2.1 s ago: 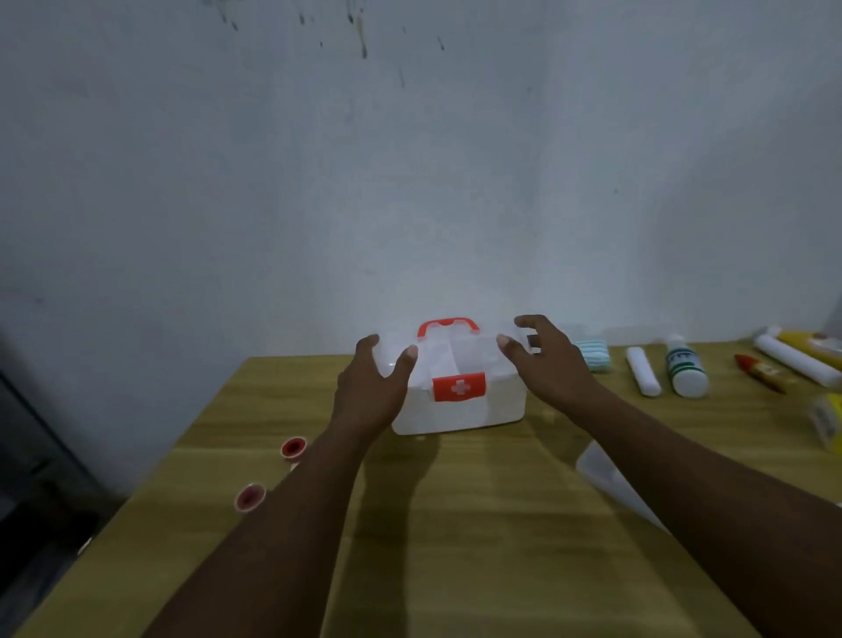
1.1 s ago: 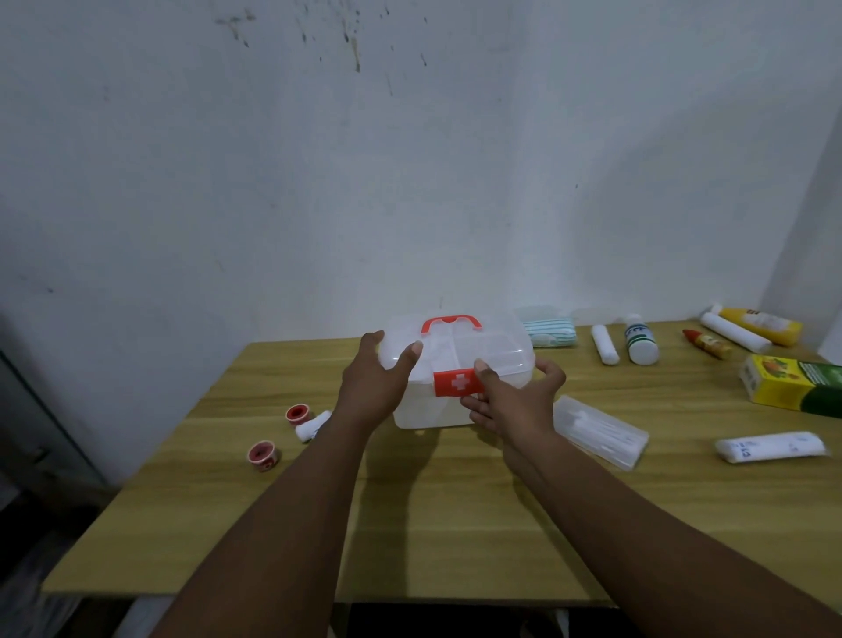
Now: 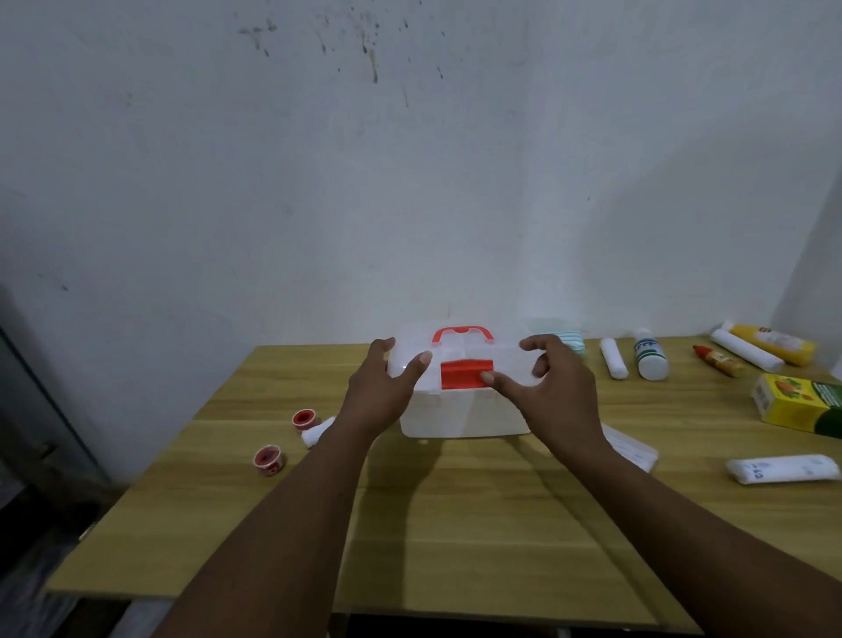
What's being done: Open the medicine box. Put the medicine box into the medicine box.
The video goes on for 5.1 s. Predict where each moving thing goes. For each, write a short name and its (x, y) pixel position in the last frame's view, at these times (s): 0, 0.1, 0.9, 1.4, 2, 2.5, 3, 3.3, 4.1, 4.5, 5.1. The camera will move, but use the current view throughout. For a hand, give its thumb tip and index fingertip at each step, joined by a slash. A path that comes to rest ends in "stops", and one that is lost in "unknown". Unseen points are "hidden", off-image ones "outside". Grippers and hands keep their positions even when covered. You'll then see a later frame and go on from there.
white first aid box with red handle and latch: (466, 387) (470, 389) (459, 370) (461, 385) (460, 397) stops
green and yellow medicine carton: (803, 404) (803, 404) (803, 404) (803, 404) (803, 404) (803, 404) (790, 403) (786, 377) (486, 366) (465, 374) (478, 386)
left hand: (428, 351)/(392, 336) (432, 355)/(397, 337) (390, 240)/(387, 285) (383, 280)/(388, 310) (405, 318)/(386, 324) (657, 302)/(643, 299) (757, 380)/(755, 378) (740, 348)/(737, 349) (419, 351)/(403, 337) (415, 350)/(402, 338) (411, 348)/(401, 335)
right hand: (482, 374)/(522, 343) (487, 375)/(535, 335) (480, 237)/(517, 275) (493, 270)/(499, 292) (494, 312)/(508, 324) (697, 351)/(705, 350) (812, 421)/(808, 380) (806, 399)/(800, 357) (507, 365)/(490, 335) (462, 396)/(457, 348) (472, 355)/(475, 358)

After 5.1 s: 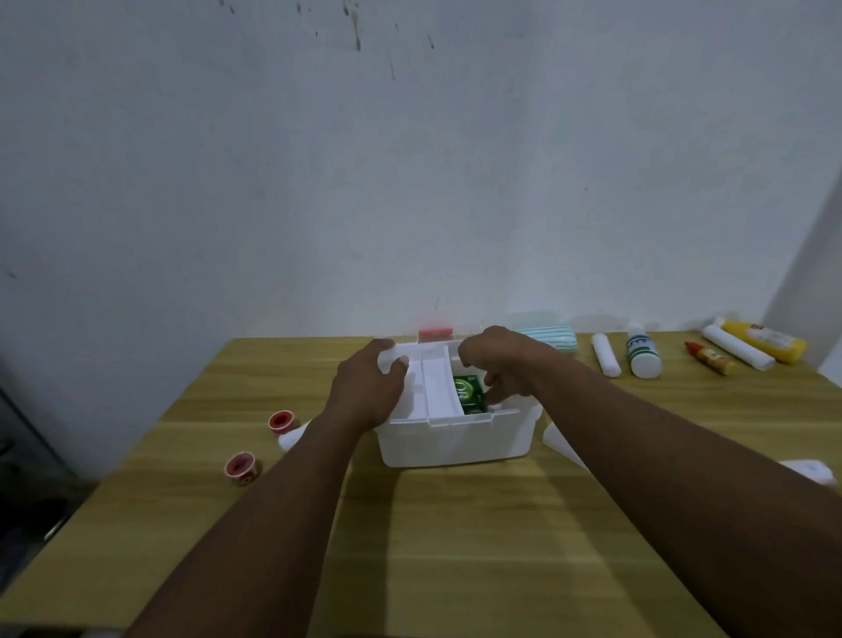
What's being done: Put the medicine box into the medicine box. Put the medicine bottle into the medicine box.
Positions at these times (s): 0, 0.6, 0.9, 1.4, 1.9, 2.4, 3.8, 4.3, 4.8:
clear flat plastic case: (562, 445) (562, 445) (562, 445) (582, 422) (486, 371) (470, 376) (463, 387) stops
pack of blue face masks: (547, 338) (547, 338) (547, 338) (547, 338) (547, 338) (547, 338) (547, 338) (532, 349) (525, 323)
left hand: (402, 352)/(391, 337) (459, 343)/(443, 321) (586, 377)/(576, 350) (575, 364)/(568, 347) (423, 335)/(413, 324) (407, 356)/(395, 340) (438, 343)/(426, 330) (428, 338)/(422, 332) (419, 343)/(409, 333)
right hand: (467, 360)/(470, 362) (552, 342)/(550, 345) (596, 448)/(604, 423) (597, 447)/(599, 403) (511, 379)/(490, 339) (474, 388)/(475, 353) (549, 325)/(540, 326) (542, 358)/(547, 333) (534, 342)/(530, 311)

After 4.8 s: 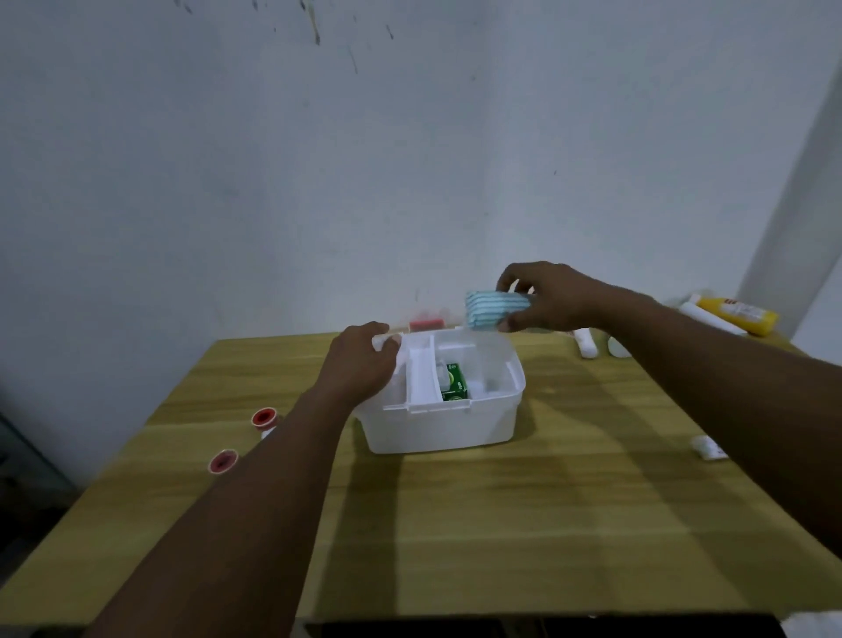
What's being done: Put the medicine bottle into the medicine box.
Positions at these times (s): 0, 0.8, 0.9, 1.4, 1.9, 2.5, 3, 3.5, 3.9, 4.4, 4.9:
pack of blue face masks: (496, 309) (460, 385) (457, 391) hidden hidden hidden hidden hidden hidden hidden hidden
white bottle with green label: (618, 346) (618, 346) (618, 346) (618, 346) (618, 346) (618, 346) (618, 346) (624, 343) (625, 322) (601, 265) (458, 313)
yellow bottle with white cap: (737, 313) (737, 313) (737, 313) (737, 313) (737, 313) (737, 313) (737, 313) (727, 318) (744, 304) (679, 267) (489, 310)
left hand: (394, 334)/(386, 326) (382, 356)/(366, 345) (382, 357)/(366, 345) (379, 359)/(369, 345) (387, 352)/(372, 340) (546, 306)/(534, 288) (632, 316)/(612, 307) (636, 324)/(622, 313) (643, 306)/(623, 299) (624, 261)/(589, 243) (470, 321)/(448, 299)
right hand: (506, 327)/(501, 297) (478, 389)/(454, 371) (473, 389)/(450, 379) (473, 371)/(468, 382) (479, 357)/(477, 365) (638, 324)/(635, 331) (742, 297)/(738, 306) (719, 316)/(719, 299) (723, 302)/(737, 288) (671, 263)/(681, 240) (485, 313)/(489, 284)

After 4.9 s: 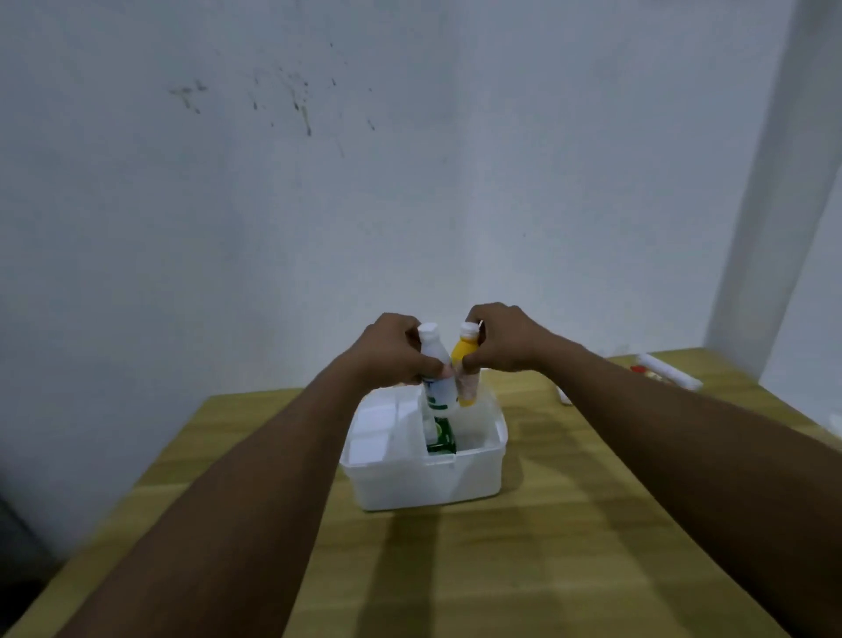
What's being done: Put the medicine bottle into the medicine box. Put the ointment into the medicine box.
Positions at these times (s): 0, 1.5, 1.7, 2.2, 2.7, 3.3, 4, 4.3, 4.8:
white bottle with green label: (437, 368) (466, 413) stops
yellow bottle with white cap: (466, 364) (471, 401) stops
white bandage roll with blue print: (714, 485) (714, 485) (714, 485) (691, 488) (569, 374) (574, 359) (663, 356) (685, 349) (662, 356)
short white bandage roll: (563, 396) (563, 396) (563, 396) (563, 396) (563, 383) (563, 370) (653, 367) (672, 360) (655, 364)
left hand: (448, 376)/(428, 355) (504, 398)/(478, 368) (561, 385)/(537, 358) (616, 444)/(596, 428) (535, 387)/(508, 371) (553, 373)/(536, 359) (624, 374)/(617, 366) (601, 365)/(597, 356) (594, 373)/(589, 364)
right hand: (463, 367)/(466, 339) (525, 384)/(520, 372) (595, 390)/(581, 377) (699, 503)/(688, 483) (568, 379)/(579, 390) (569, 382)/(575, 371) (662, 380)/(672, 368) (686, 377)/(686, 348) (658, 368)/(670, 355)

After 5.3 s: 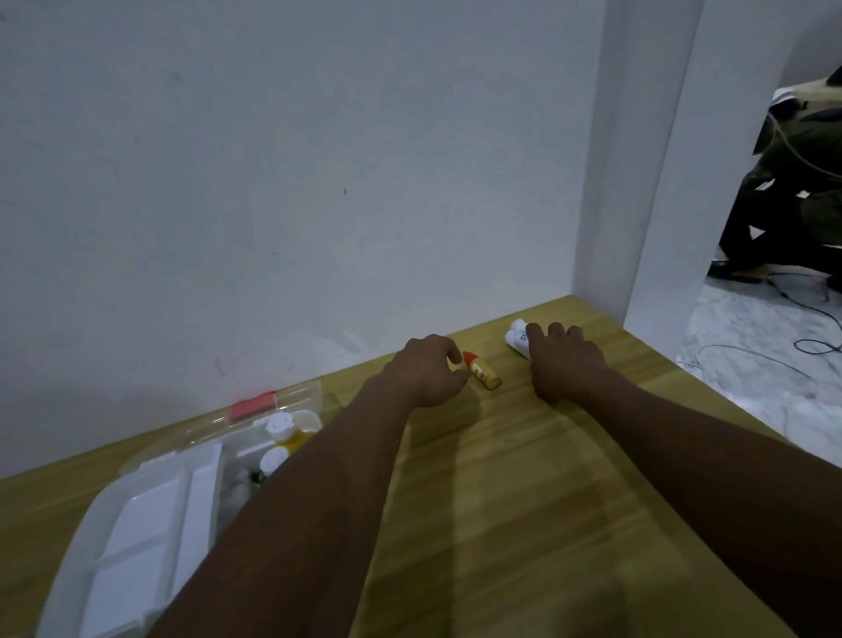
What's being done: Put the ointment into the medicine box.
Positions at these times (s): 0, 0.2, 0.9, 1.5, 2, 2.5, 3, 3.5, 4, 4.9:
white bandage roll with blue print: (520, 333) (525, 339) (533, 326) (552, 319) (229, 515) hidden hidden hidden hidden hidden
long white bandage roll: (517, 345) (521, 347) (525, 350) (526, 325) (240, 435) (214, 567) (220, 596) (220, 590) (203, 597) (193, 589)
left hand: (465, 374)/(460, 359) (474, 384)/(469, 374) (478, 388)/(472, 380) (462, 366)/(458, 356) (217, 382)/(248, 366) (178, 430)/(204, 410) (185, 438)/(211, 414) (204, 441)/(222, 422) (182, 450)/(212, 427) (181, 456)/(212, 431)
right hand: (543, 373)/(537, 330) (550, 379)/(539, 323) (538, 357)/(536, 335) (530, 333)/(527, 315) (316, 392)/(303, 371) (283, 506)/(283, 463) (290, 531)/(276, 512) (310, 511)/(272, 512) (265, 508)/(234, 514) (268, 509)/(242, 504)

